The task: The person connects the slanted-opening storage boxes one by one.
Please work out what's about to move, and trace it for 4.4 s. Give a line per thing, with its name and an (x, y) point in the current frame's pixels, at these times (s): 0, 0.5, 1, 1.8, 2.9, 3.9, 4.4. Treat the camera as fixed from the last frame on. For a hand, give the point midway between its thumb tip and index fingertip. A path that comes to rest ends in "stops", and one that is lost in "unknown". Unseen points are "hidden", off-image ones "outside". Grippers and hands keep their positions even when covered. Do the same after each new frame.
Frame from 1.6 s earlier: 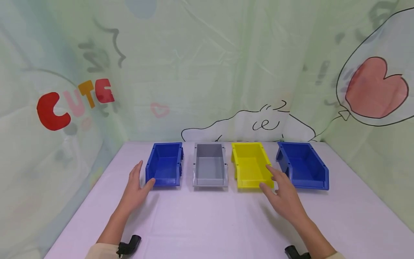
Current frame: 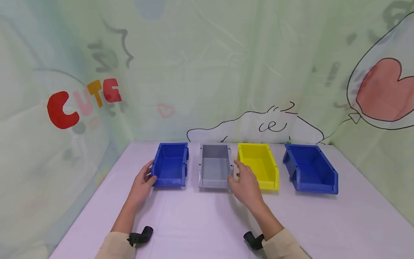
gray storage box: (215, 167) (215, 166) (212, 166) (211, 162) (205, 157) stops
right hand: (242, 167) (240, 167) (237, 169) (237, 166) (230, 162) stops

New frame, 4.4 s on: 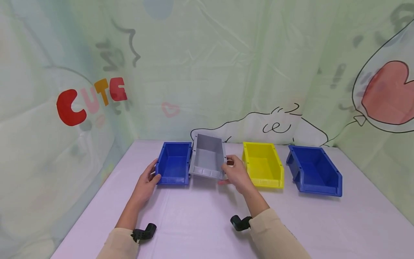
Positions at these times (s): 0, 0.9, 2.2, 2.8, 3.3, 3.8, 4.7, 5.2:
right hand: (232, 161) (230, 157) (232, 156) (215, 154) (200, 157) (196, 161) (196, 165) (196, 168)

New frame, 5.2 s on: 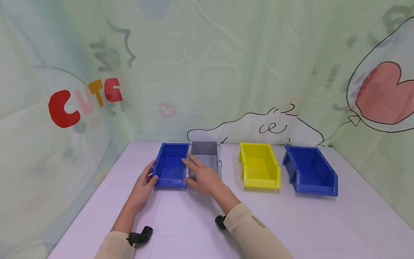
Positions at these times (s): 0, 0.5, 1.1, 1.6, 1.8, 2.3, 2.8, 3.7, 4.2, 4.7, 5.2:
right hand: (193, 169) (195, 173) (195, 174) (197, 174) (198, 173) (207, 165) (224, 158) (251, 152) (267, 153) (276, 156) (285, 161)

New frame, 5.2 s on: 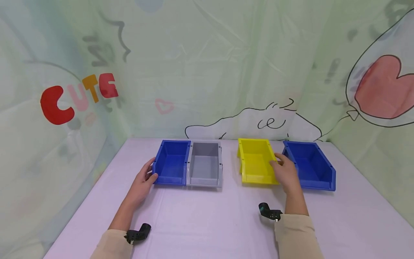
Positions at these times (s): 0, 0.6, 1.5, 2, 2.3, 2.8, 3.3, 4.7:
yellow storage box: (257, 161) (256, 161) (257, 158) (256, 157) (255, 155) (251, 154) (247, 153) (241, 156)
right hand: (283, 157) (282, 159) (285, 157) (284, 155) (284, 153) (280, 151) (274, 151) (266, 152)

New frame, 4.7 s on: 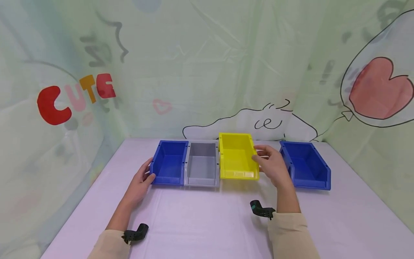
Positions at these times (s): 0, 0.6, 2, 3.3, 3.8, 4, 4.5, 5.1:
right hand: (263, 152) (264, 149) (243, 148) (229, 162) (229, 163) (228, 163) (228, 165) (228, 167)

